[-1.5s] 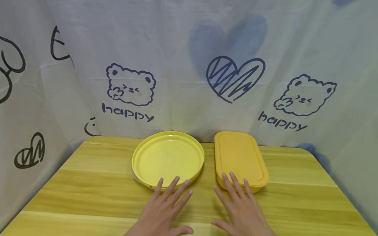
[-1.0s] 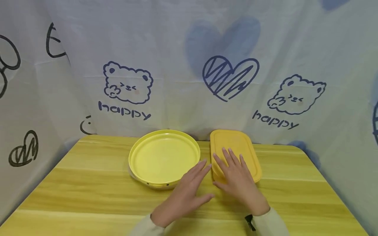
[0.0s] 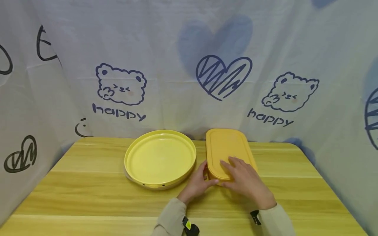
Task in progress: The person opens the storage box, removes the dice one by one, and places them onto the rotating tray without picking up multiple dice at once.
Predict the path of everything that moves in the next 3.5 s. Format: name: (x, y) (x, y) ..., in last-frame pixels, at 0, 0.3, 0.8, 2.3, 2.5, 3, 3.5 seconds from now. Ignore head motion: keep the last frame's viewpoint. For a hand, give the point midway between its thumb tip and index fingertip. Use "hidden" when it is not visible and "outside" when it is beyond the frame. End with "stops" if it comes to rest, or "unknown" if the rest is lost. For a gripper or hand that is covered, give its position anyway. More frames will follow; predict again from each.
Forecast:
orange plastic box lid: (230, 153) (231, 153) (232, 151) (234, 141) (236, 138) (255, 138) (271, 146)
right hand: (218, 169) (219, 170) (219, 167) (238, 152) (242, 150) (262, 147) (279, 149)

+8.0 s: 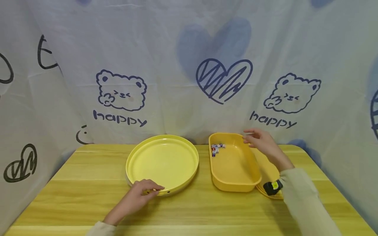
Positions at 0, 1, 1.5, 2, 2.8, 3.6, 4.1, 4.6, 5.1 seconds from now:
small white die: (224, 146) (224, 146) (223, 146) (224, 147) (222, 133) (205, 148) (192, 157) (176, 164) (174, 169)
right hand: (239, 132) (225, 144) (220, 146) (220, 147) (218, 133) (202, 147) (189, 155) (174, 162) (172, 168)

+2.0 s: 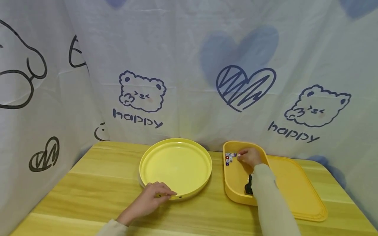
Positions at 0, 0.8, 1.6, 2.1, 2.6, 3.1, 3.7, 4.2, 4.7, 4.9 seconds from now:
small white die: (239, 155) (238, 141) (221, 155) (207, 163) (190, 169) (187, 174) (189, 179) stops
right hand: (234, 154) (233, 141) (217, 153) (203, 160) (188, 166) (185, 172) (185, 171) (190, 160) (206, 137) (213, 136)

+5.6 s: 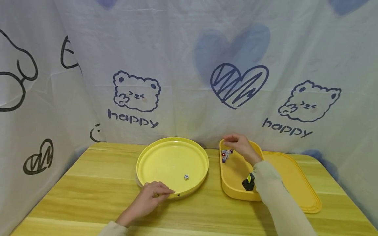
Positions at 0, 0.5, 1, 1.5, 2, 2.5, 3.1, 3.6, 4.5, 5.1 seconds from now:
small blue die: (224, 161) (224, 161) (224, 161) (224, 161) (224, 162) (225, 162) (226, 160) (226, 153) (225, 146) (208, 157)
right hand: (221, 140) (224, 146) (223, 156) (222, 158) (221, 161) (221, 161) (223, 159) (223, 151) (221, 144) (204, 156)

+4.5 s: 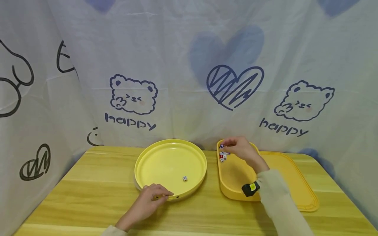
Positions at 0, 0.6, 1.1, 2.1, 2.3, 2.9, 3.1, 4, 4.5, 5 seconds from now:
small blue die: (222, 146) (205, 157) (192, 169) (190, 174) (189, 175) (189, 177) (188, 184) stops
right hand: (218, 145) (202, 157) (190, 166) (188, 173) (188, 174) (188, 175) (188, 175) (189, 164) (213, 133) (227, 135)

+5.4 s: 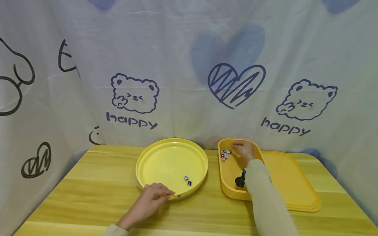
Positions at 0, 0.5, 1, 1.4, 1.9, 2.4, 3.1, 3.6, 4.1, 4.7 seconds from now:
small blue die: (230, 152) (230, 151) (231, 152) (233, 149) (229, 143) (228, 138) (219, 142) (212, 153) (202, 166) (187, 175)
right hand: (230, 144) (227, 148) (227, 152) (229, 149) (225, 143) (224, 138) (216, 143) (209, 153) (200, 164) (186, 175)

